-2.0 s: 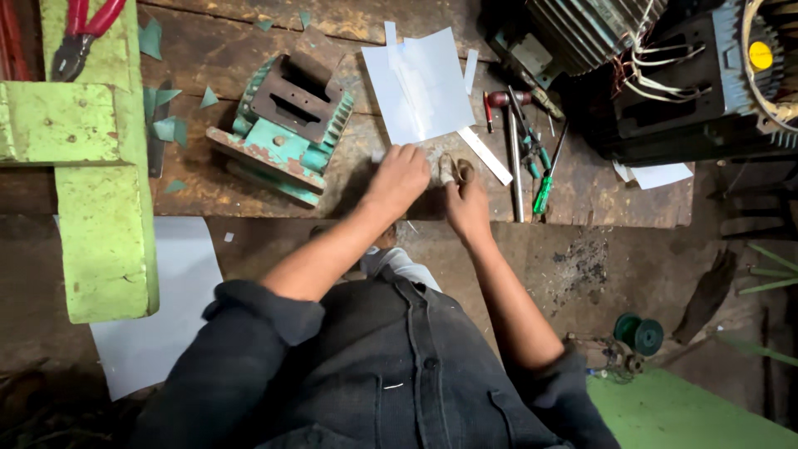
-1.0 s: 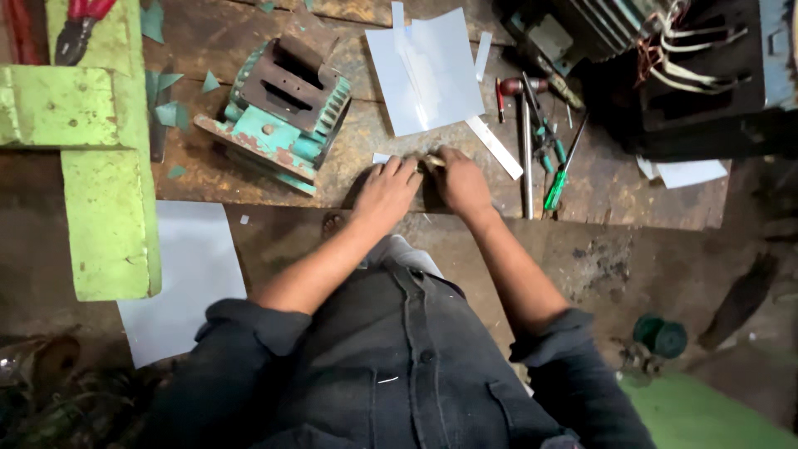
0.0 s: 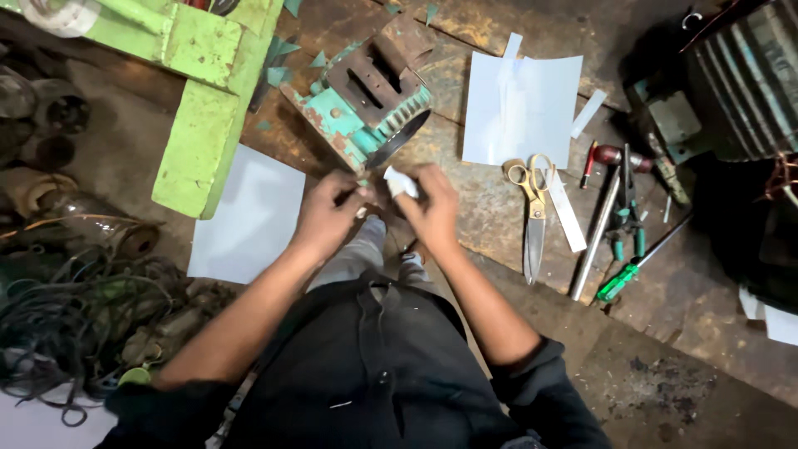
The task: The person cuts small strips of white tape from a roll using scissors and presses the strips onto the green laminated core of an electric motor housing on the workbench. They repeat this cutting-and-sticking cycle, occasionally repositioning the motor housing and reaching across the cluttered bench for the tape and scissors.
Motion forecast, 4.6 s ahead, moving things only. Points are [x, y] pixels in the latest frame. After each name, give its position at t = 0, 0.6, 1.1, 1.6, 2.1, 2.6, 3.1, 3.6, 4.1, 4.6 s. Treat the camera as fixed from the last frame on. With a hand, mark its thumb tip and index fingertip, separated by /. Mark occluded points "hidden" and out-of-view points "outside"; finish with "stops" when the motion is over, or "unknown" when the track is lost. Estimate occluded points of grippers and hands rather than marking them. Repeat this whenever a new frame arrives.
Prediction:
teal finned motor housing: [365, 97] [365, 97] [365, 97] [365, 97] [359, 109] [359, 110] [358, 110] [366, 103] [392, 39] [374, 36]
small white strip: [395, 180] [390, 152] [395, 162] [392, 156] [385, 158] hidden hidden hidden hidden hidden
small white strip: hidden hidden hidden hidden hidden hidden hidden hidden [467, 186] [451, 209]
left hand: [365, 194]/[362, 185] [331, 221]/[331, 214] [314, 208]/[316, 201] [308, 184]/[308, 182] [301, 73]/[310, 103] [320, 89]/[334, 102] [314, 75]/[315, 104] [325, 109]/[316, 99] outside [320, 58]/[343, 38]
right hand: [399, 191]/[403, 173] [392, 154]/[396, 146] [392, 174]/[403, 162] [396, 173]/[400, 162] [388, 167]/[398, 162] [392, 179]/[388, 153] [391, 180]/[384, 157] [496, 172]/[505, 150] [435, 233]/[455, 203] [442, 252]/[444, 229]

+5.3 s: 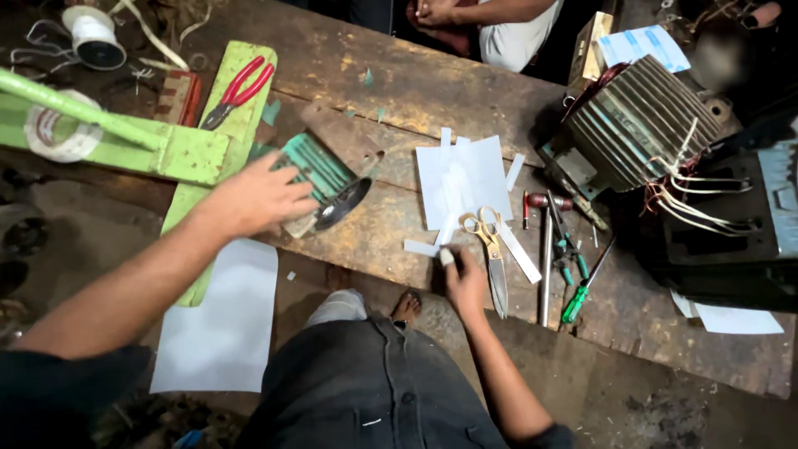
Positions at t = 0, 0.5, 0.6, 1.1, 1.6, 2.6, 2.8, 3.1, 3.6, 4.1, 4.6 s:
gold-handled scissors: [493, 253] [493, 253] [493, 253] [493, 253] [493, 253] [493, 253] [493, 253] [493, 253] [493, 253] [493, 253] [475, 259]
small white strip: [421, 248] [420, 253] [401, 275] [400, 278] [388, 277] [394, 288] [407, 280] [404, 281] [418, 281] [438, 279] [425, 252]
left hand: [285, 216]/[312, 203] [303, 233]/[325, 203] [375, 266]/[370, 258] [390, 277]/[392, 267] [389, 263]/[390, 251] [392, 290]/[392, 259] [395, 281]/[399, 270] [397, 279]/[401, 271] [413, 285]/[416, 276] [431, 280]/[429, 268] [428, 284]/[435, 268]
right hand: [450, 256]/[450, 246] [449, 250]/[448, 232] [431, 266]/[430, 256] [414, 298]/[412, 279] [409, 274]/[411, 265] [426, 289]/[428, 272] [424, 299]/[429, 282] [413, 298]/[417, 286] [430, 298]/[433, 287] [448, 290]/[450, 286] [468, 258]/[475, 243]

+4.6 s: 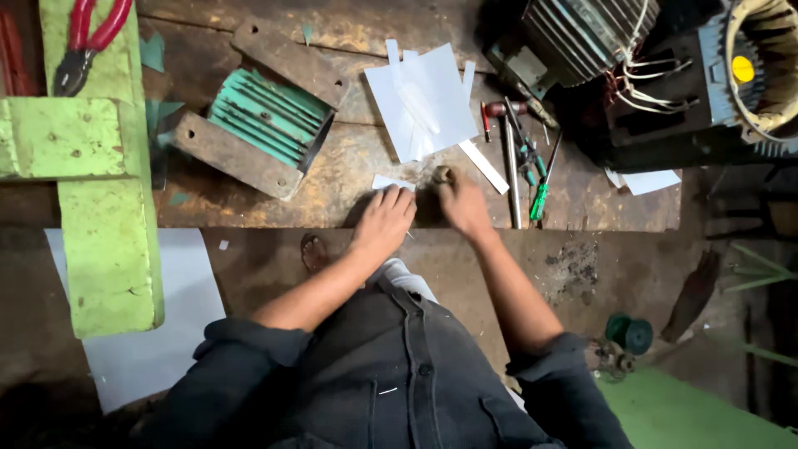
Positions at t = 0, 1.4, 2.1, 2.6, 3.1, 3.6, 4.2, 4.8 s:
gold-handled scissors: [446, 178] [462, 201] [450, 187] [438, 214] [443, 170] [429, 163] [458, 167] [458, 167]
small white strip: [393, 183] [421, 200] [376, 183] [387, 190] [387, 180] [376, 178] [338, 205] [296, 167]
left hand: [404, 215]/[407, 197] [422, 239]/[434, 231] [412, 192]/[411, 186] [394, 229]/[400, 204] [398, 211]/[407, 193] [400, 201]/[407, 188] [328, 205]/[322, 198] [252, 244]/[247, 238]
right hand: [439, 179]/[442, 162] [429, 205]/[427, 209] [440, 190]/[450, 177] [417, 205]/[417, 193] [432, 172]/[439, 164] [418, 160]/[420, 146] [349, 216]/[346, 191] [304, 175]/[302, 168]

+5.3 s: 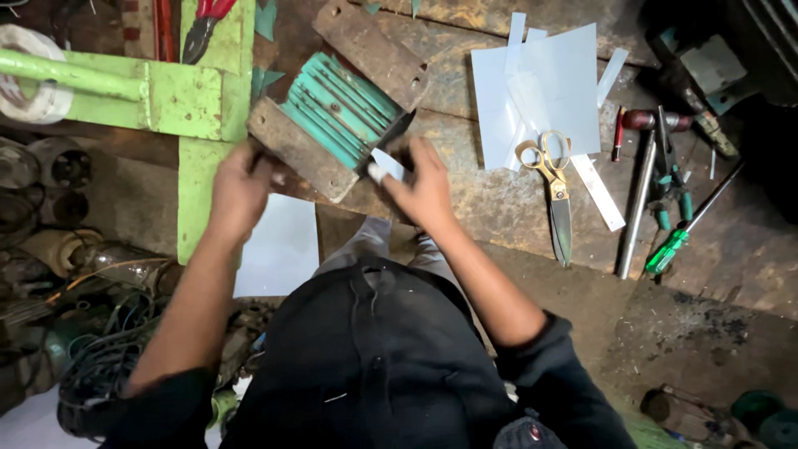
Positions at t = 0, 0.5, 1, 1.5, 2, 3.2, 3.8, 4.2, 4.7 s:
small white strip: [515, 152] [515, 152] [515, 152] hidden hidden [469, 234] [469, 237] [473, 237] [470, 247]
left hand: [270, 160]/[276, 147] [293, 81]/[315, 92] [300, 82]/[320, 80] [294, 62]/[325, 92] [237, 153]/[232, 142] [455, 244]/[460, 231] [450, 242]/[446, 225] [452, 269]/[459, 228] [449, 253]/[450, 241]
right hand: [387, 175]/[408, 148] [383, 170]/[390, 165] [380, 168]/[382, 159] [399, 201]/[390, 175] [490, 211]/[498, 182] [480, 266]/[487, 254] [489, 248]/[485, 233] [490, 256]/[487, 238] [478, 278]/[480, 263]

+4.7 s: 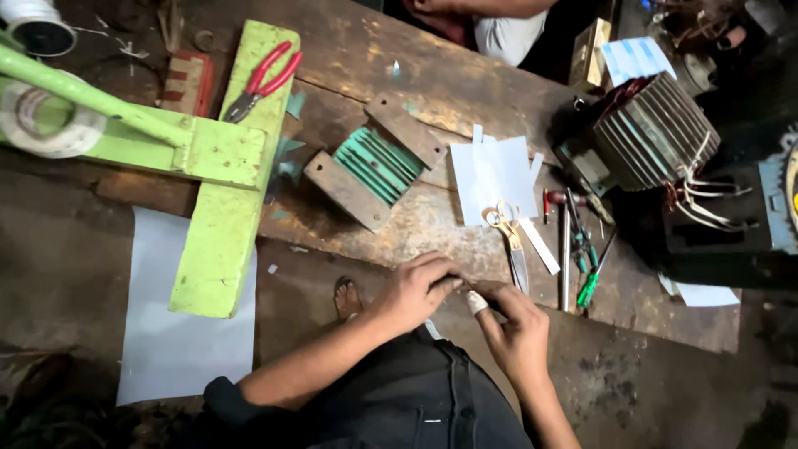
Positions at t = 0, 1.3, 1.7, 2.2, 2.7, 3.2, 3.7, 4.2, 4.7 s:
gold-handled scissors: [512, 243] [512, 243] [508, 228] [498, 277] [504, 256] [523, 285] [490, 268] [489, 292] [511, 239]
small white strip: [464, 284] [464, 289] [440, 238] [448, 247] [444, 245] [480, 266] [446, 244] [448, 251] [427, 242]
left hand: [458, 282]/[458, 273] [467, 291]/[462, 281] [470, 259]/[471, 254] [452, 285]/[464, 260] [463, 272]/[472, 264] [481, 271]/[477, 260] [462, 274]/[466, 264] [451, 286]/[461, 269] [458, 263]/[468, 252]
right hand: [480, 303]/[481, 290] [475, 306]/[475, 298] [508, 242]/[525, 217] [478, 267]/[481, 254] [494, 254]/[498, 245] [493, 273]/[493, 265] [481, 264]/[491, 259] [479, 278]/[482, 263] [503, 256]/[521, 237]

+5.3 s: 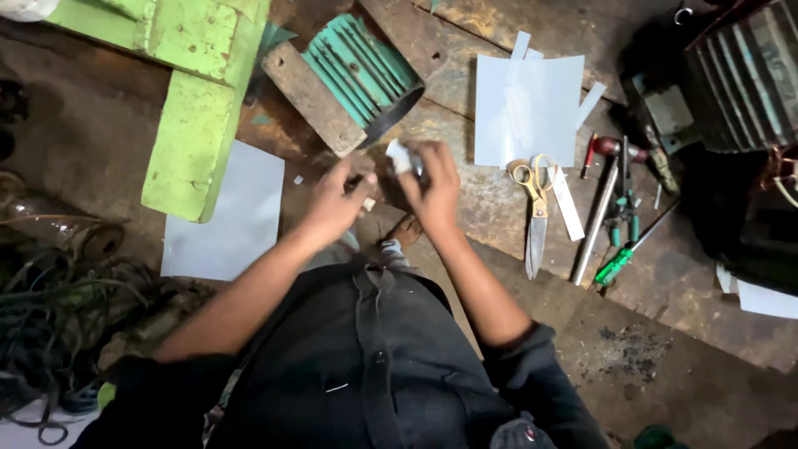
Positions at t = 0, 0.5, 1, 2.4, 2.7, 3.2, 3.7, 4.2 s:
teal finned motor housing: [358, 72] [358, 72] [358, 72] [407, 104] [405, 88] [351, 91] stops
small white strip: [397, 152] [402, 131] hidden hidden hidden hidden hidden hidden
small white strip: hidden hidden hidden hidden hidden [483, 151] [474, 195] [470, 227]
left hand: [372, 181]/[371, 173] [331, 204]/[330, 197] [316, 174]/[311, 166] [362, 124]/[363, 94] [376, 111]/[366, 93] [299, 56]/[300, 52] [387, 200]/[388, 193] [460, 228]/[455, 217]
right hand: [403, 175]/[408, 149] [391, 126]/[398, 116] [391, 139]/[400, 123] [463, 119]/[455, 105] [461, 115]/[457, 100] [473, 152]/[478, 128] [471, 244]/[471, 216] [486, 239]/[489, 229]

